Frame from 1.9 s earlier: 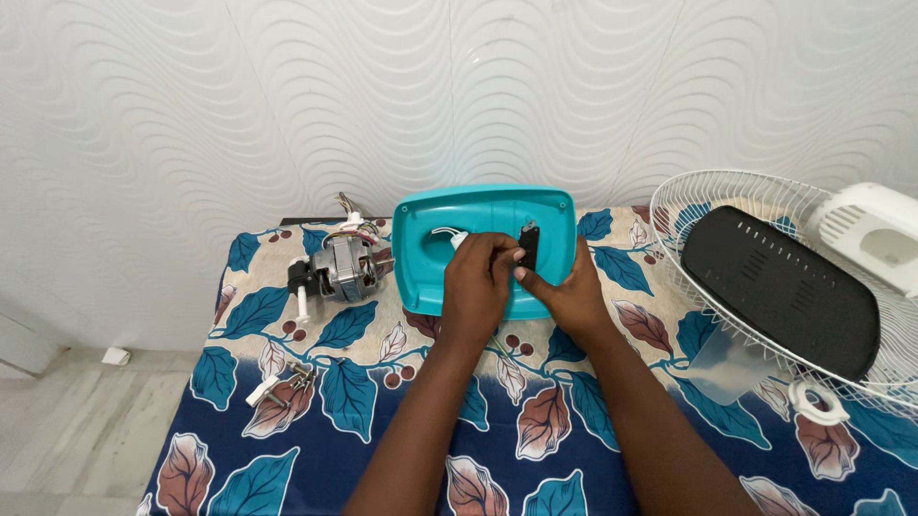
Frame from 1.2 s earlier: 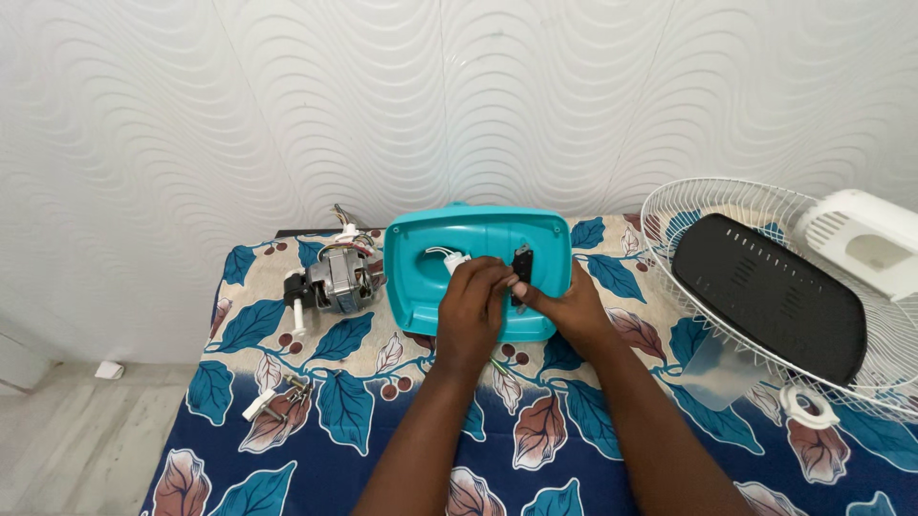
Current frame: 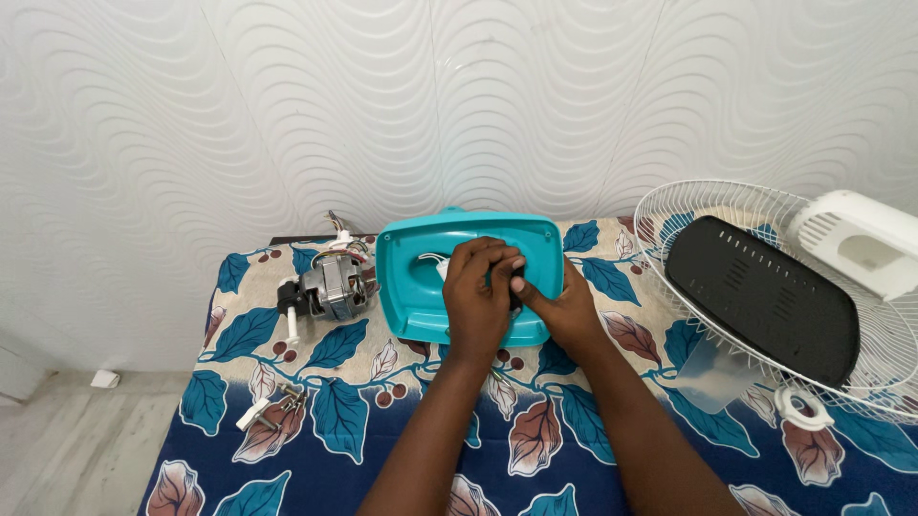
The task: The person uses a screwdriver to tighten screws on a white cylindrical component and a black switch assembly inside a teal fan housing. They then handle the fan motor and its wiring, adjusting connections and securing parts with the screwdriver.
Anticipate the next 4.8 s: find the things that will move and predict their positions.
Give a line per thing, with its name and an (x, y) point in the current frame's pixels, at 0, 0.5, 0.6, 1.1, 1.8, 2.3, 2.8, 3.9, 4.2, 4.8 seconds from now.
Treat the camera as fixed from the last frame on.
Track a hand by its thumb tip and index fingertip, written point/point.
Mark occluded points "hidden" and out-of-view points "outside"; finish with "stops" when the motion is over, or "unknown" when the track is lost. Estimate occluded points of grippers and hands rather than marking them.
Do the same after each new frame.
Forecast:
teal fan base housing: (469, 278) (468, 278) (469, 278) (471, 277) (469, 277) (469, 277) (470, 278) (489, 268) stops
left hand: (514, 259)/(513, 251) (517, 257)/(514, 250) (517, 257)/(511, 248) (521, 262)/(515, 251) (524, 264)/(515, 249) (521, 260)/(510, 253) (522, 262)/(512, 251) (480, 351)/(481, 333) (491, 361)/(485, 334) (487, 354)/(488, 340)
right hand: (515, 282)/(523, 263) (516, 282)/(524, 262) (516, 282)/(524, 264) (519, 283)/(524, 260) (521, 283)/(524, 259) (521, 283)/(524, 260) (521, 284)/(524, 259) (536, 266)/(541, 256) stops

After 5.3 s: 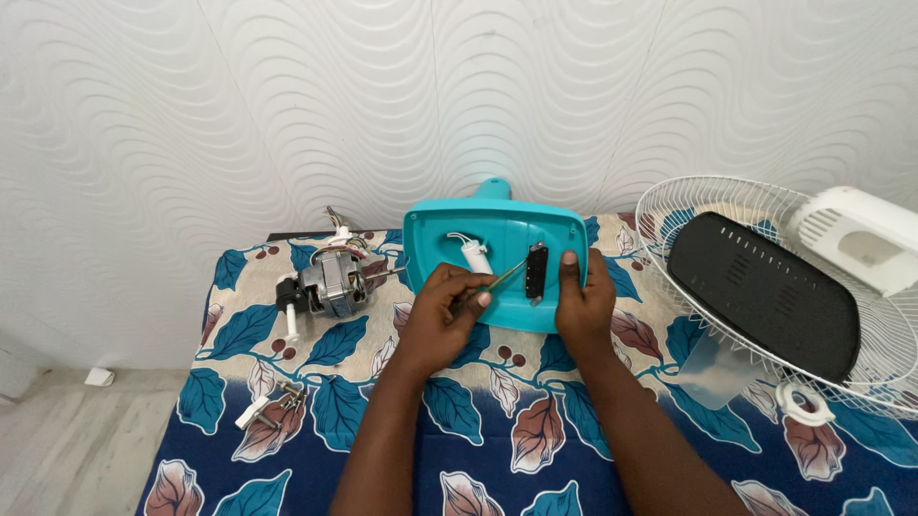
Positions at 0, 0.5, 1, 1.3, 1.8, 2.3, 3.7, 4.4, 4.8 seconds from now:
teal fan base housing: (495, 264) (495, 260) (495, 261) (494, 262) (500, 254) (505, 240) (503, 248) (476, 276) (479, 276)
green-handled screwdriver: (492, 285) (495, 273) (499, 276) (498, 277) (497, 274) (494, 277) (474, 271) (496, 281) (502, 281)
left hand: (492, 301)/(496, 283) (491, 285)/(492, 268) (499, 293)/(497, 277) (499, 293)/(497, 274) (494, 292)/(492, 275) (493, 282)/(491, 276) (478, 278)/(475, 279) (505, 288)/(494, 266) (507, 292)/(498, 265)
right hand: (568, 254)/(561, 268) (569, 255)/(564, 265) (569, 255)/(564, 268) (567, 255)/(563, 268) (568, 256)/(567, 264) (566, 261)/(572, 256) (571, 255)/(571, 261) (558, 265)/(590, 232) (507, 288)/(498, 269)

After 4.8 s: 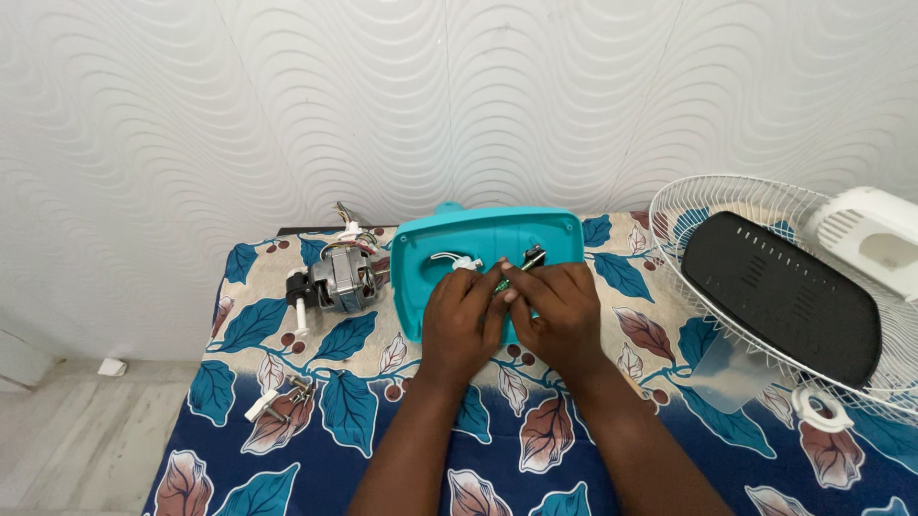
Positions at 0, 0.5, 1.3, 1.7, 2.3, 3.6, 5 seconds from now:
teal fan base housing: (488, 274) (490, 274) (476, 252) stops
green-handled screwdriver: (511, 280) (554, 280) (582, 266) (559, 254) (556, 253) (555, 259) (545, 272)
left hand: (515, 290)/(506, 263) (420, 256)/(377, 237) (415, 259)/(403, 253) stops
right hand: (515, 286)/(506, 267) (539, 269)/(547, 257) (568, 262)/(573, 257) (556, 255)/(563, 250) (547, 257)/(557, 247) (553, 269)/(557, 256) (541, 273)/(540, 266)

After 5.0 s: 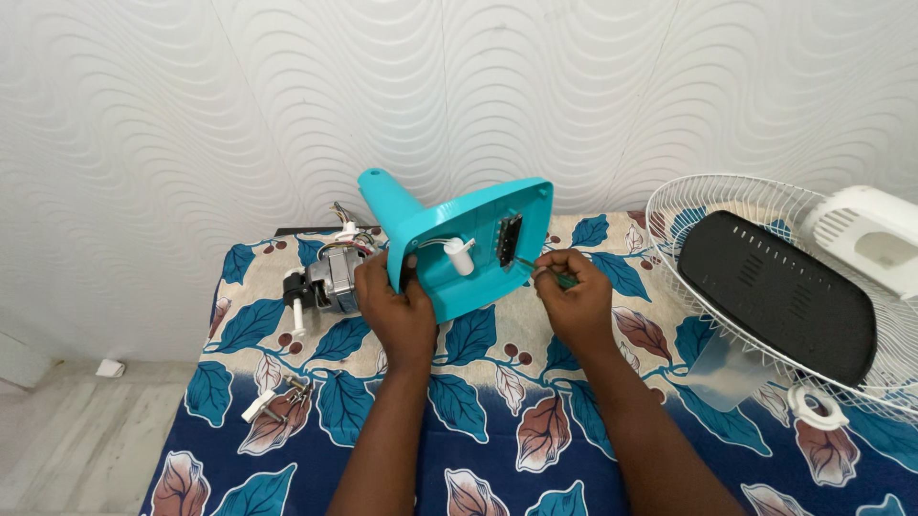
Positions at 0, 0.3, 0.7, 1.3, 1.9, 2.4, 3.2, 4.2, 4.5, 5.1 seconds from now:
green-handled screwdriver: (544, 271) (544, 267) (548, 273) (554, 275) (540, 277) (537, 278) (561, 259) (558, 251) stops
right hand: (540, 272)/(539, 265) (551, 261)/(543, 259) (554, 266)/(550, 267) (555, 269)/(560, 266) (517, 290)/(528, 259) (517, 279)/(525, 265) (557, 258)/(553, 256) (555, 259)/(564, 246) (555, 254)/(561, 247) (553, 259)/(573, 250)

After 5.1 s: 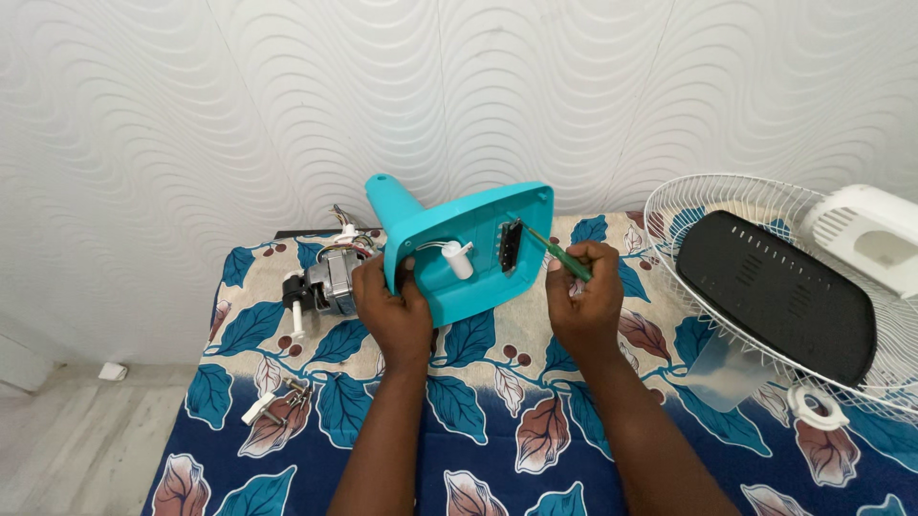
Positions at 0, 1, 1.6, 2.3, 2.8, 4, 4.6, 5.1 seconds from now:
right hand: (551, 260)/(571, 251) (576, 256)/(579, 264) (559, 256)/(571, 258) (549, 258)/(560, 251) stops

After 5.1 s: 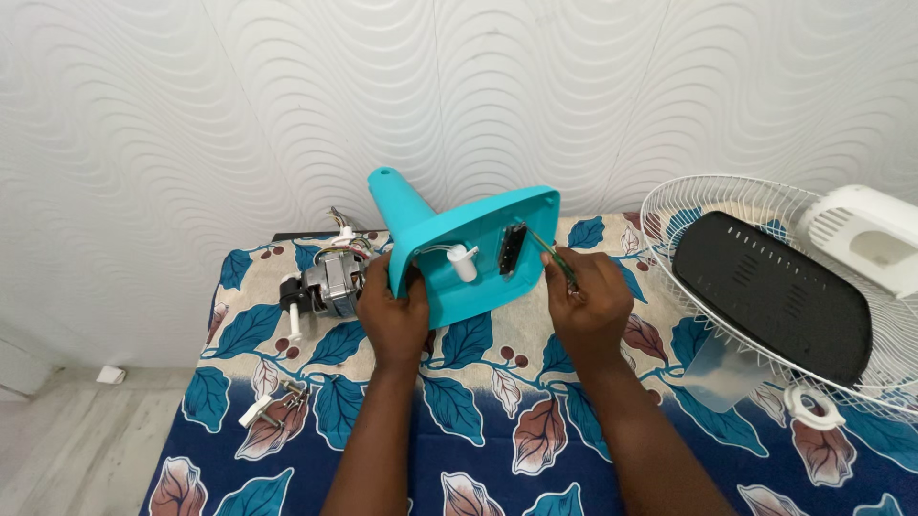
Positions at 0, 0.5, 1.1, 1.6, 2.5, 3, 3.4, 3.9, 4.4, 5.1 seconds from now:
green-handled screwdriver: (555, 257) (545, 258) (535, 277) (534, 282) (541, 275) (539, 275) (540, 277) (541, 276) (542, 278) (553, 258)
right hand: (547, 257)/(558, 251) (536, 264)/(549, 257) (509, 294)/(522, 274) (516, 287)/(524, 280) (511, 281)/(526, 266) (513, 289)/(528, 270) (509, 287)/(527, 273) (509, 291)/(525, 269) (515, 288)/(527, 274) (548, 266)/(554, 249)

